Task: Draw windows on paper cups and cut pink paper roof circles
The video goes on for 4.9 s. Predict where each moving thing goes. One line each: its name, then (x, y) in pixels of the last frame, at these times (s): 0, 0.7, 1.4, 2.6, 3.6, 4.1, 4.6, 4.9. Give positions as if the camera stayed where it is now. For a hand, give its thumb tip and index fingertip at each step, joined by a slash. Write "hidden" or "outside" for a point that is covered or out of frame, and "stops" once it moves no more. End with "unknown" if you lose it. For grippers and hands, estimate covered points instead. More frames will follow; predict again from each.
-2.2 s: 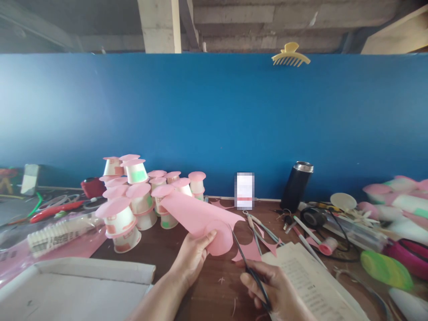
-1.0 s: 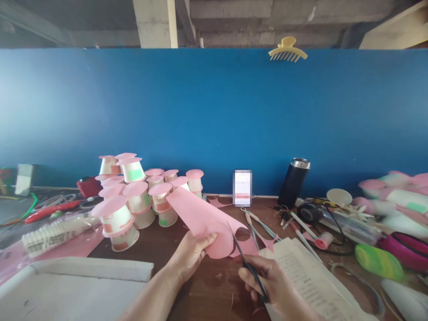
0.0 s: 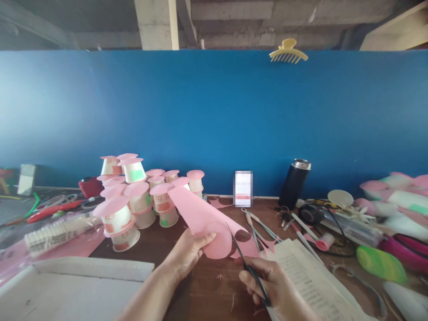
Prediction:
black-handled scissors: (246, 265) (246, 266) (246, 269) (244, 273) stops
pink paper sheet: (202, 216) (202, 215) (201, 212) (202, 214) (212, 224) (211, 224) (212, 225) (216, 223)
pink paper circle: (217, 241) (215, 243) (212, 243) (208, 246) (210, 251) (209, 252) (207, 253) (210, 247)
left hand: (216, 232)/(218, 224) (215, 232)/(217, 223) (213, 232)/(216, 221) (210, 235)/(212, 221) (213, 243)/(216, 227) (211, 243)/(214, 227) (210, 243)/(213, 228) (211, 235)/(216, 226)
right hand: (237, 268)/(232, 268) (238, 273)/(232, 266) (237, 275)/(231, 266) (235, 281)/(236, 289) (236, 284)/(240, 295) (235, 284)/(243, 296) (236, 285)/(243, 299) (235, 282)/(234, 285)

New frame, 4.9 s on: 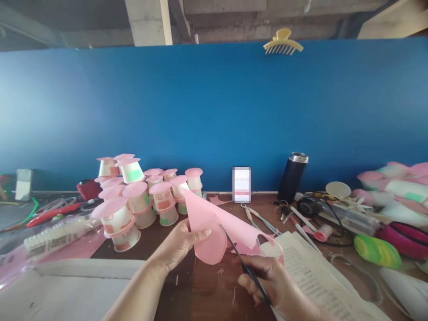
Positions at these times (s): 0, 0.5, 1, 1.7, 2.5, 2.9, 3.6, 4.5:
pink paper sheet: (215, 219) (249, 220) (240, 227) stops
pink paper circle: (210, 243) (217, 229) (215, 234) stops
left hand: (211, 231)/(215, 223) (222, 230)/(222, 223) (224, 232)/(225, 234) (225, 231)/(229, 232) (226, 231)/(230, 232) (227, 232)/(232, 234) (227, 230)/(231, 231) (226, 230)/(229, 231)
right hand: (235, 276)/(235, 279) (239, 268)/(232, 254) (235, 270)/(232, 272) (236, 269)/(255, 290) (235, 270)/(253, 293) (235, 270)/(251, 290) (238, 265)/(249, 288) (238, 266)/(254, 292)

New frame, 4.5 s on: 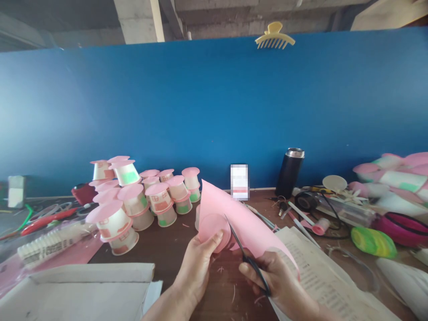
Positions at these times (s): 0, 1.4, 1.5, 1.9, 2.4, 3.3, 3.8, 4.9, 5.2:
pink paper sheet: (239, 224) (228, 221) (230, 222) (226, 217) (229, 223) (238, 221) (239, 218) (246, 222) (245, 218)
pink paper circle: (215, 234) (207, 230) (210, 231) (205, 228) (209, 233) (217, 241) stops
left hand: (224, 229)/(227, 229) (212, 221)/(211, 220) (215, 224)/(214, 223) (211, 221)/(209, 221) (217, 224)/(215, 225) (224, 229)/(226, 232) (224, 232)/(228, 232) stops

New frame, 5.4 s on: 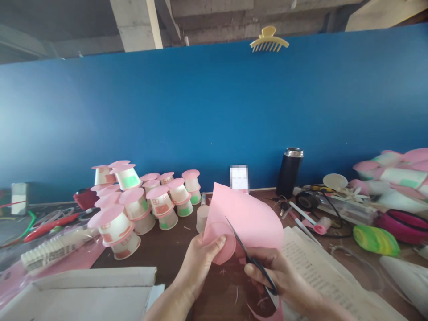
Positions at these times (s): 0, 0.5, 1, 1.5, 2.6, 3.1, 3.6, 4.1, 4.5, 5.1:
left hand: (226, 234)/(229, 230) (228, 234)/(229, 231) (228, 233)/(230, 232) (227, 234)/(229, 234) (225, 235)/(228, 231) (224, 234)/(228, 233) (225, 239)/(229, 239) (225, 239)/(229, 241) (225, 239)/(230, 237) (225, 239)/(230, 238)
right hand: (245, 266)/(241, 272) (243, 268)/(236, 269) (243, 265)/(242, 273) (243, 267)/(241, 274) (243, 266)/(239, 271) (243, 269)/(245, 277) (243, 269)/(245, 278) (243, 269)/(244, 278) (245, 269)/(247, 279) (244, 268)/(241, 275)

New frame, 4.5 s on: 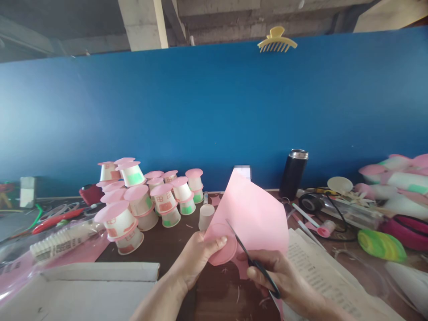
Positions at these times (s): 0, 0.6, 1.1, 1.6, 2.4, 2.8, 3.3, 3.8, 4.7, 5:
pink paper sheet: (252, 216) (251, 216) (249, 218) (247, 219) (247, 220) (246, 222) (246, 223) (247, 226) (247, 231) (249, 234)
right hand: (248, 269)/(249, 279) (247, 268)/(244, 274) (247, 268)/(244, 275) (246, 268)/(242, 271) (247, 270)/(246, 279) (249, 270)/(236, 265) (249, 270)/(236, 263) (248, 271)/(236, 262) (250, 274)/(241, 271) (250, 275)/(238, 263)

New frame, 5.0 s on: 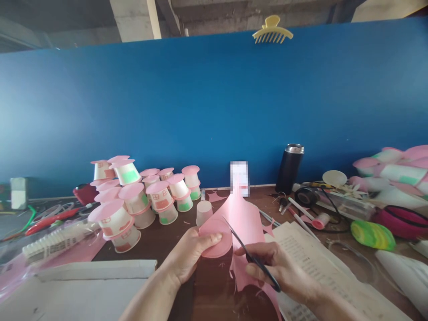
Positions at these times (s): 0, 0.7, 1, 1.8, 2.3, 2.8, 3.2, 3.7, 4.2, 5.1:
pink paper sheet: (245, 228) (246, 230) (246, 230) (247, 232) (248, 232) (249, 232) (250, 234) stops
left hand: (223, 235)/(228, 236) (224, 234)/(228, 238) (223, 235)/(228, 237) (223, 234)/(228, 237) (221, 232)/(225, 235) (220, 224)/(223, 222) (223, 226)/(225, 226) (223, 228)/(226, 227) stops
right hand: (246, 268)/(235, 257) (243, 263)/(235, 255) (243, 263)/(234, 256) (242, 261)/(234, 257) (242, 261)/(234, 257) (242, 260)/(233, 254) (242, 263)/(233, 252) stops

